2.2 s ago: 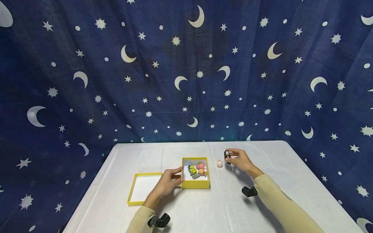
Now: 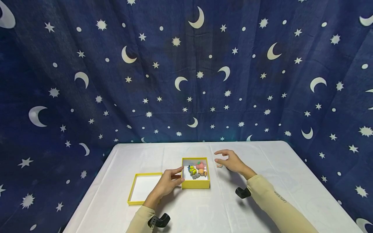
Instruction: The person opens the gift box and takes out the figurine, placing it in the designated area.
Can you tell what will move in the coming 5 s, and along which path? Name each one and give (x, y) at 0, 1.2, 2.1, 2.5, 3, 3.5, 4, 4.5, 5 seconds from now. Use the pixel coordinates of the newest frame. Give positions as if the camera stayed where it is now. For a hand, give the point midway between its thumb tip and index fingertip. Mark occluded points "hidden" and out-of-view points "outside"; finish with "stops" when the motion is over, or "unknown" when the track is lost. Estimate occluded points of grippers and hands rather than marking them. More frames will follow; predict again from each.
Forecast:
right hand: (216, 158) (202, 179) (204, 179) (202, 176) (194, 178) (191, 180) (189, 181) stops

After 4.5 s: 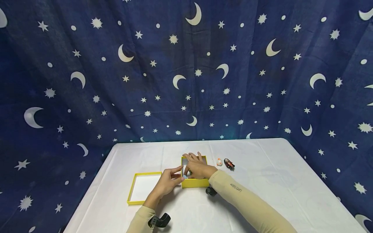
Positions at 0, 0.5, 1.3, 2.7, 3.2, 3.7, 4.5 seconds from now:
small light blue figurine: (185, 177) (185, 177) (188, 167) (192, 155) (194, 156) (195, 155) (194, 158)
right hand: (187, 180) (186, 180) (188, 169) (190, 156) (193, 157) stops

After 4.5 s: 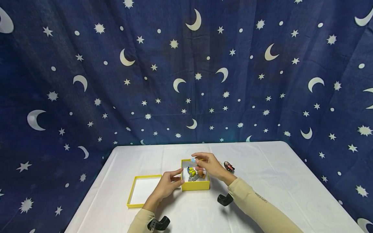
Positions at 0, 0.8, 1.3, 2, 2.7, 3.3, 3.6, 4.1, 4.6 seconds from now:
small light blue figurine: (194, 161) (198, 161) (203, 159) (211, 158) (224, 157) (230, 157) (233, 158) (236, 161) (235, 165)
right hand: (195, 159) (198, 161) (203, 159) (212, 160) (224, 159) (231, 158) (234, 160) (238, 162) (237, 164)

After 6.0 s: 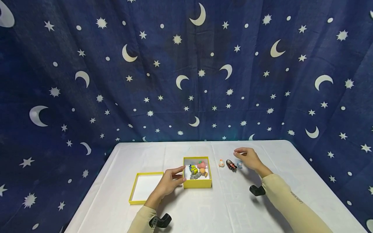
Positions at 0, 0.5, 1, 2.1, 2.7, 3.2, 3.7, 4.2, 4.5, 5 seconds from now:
right hand: (236, 153) (220, 158) (210, 162) (193, 171) (190, 177) stops

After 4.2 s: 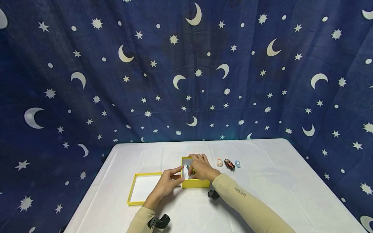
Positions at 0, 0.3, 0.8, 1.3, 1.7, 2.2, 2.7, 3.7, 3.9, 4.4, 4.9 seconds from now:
small grey and white figurine: hidden hidden (189, 176) (190, 164) (193, 156) (199, 150) (205, 148) (216, 150) (220, 144) (224, 145) (228, 146)
right hand: (192, 180) (191, 180) (190, 178) (190, 165) (195, 157) (200, 151) (205, 149) (220, 147) (221, 146) (225, 146) (228, 147)

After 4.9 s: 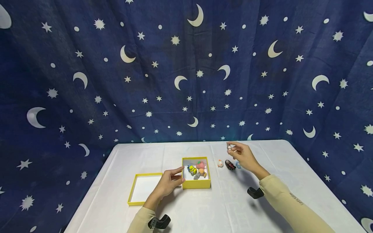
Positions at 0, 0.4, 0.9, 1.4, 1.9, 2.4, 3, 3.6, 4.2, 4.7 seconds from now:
small grey and white figurine: (229, 146) (233, 149) (239, 153) (243, 157) (246, 163) stops
right hand: (229, 148) (233, 150) (239, 155) (244, 158) (246, 164) (246, 166) (247, 163) (240, 157) (225, 159) (214, 160)

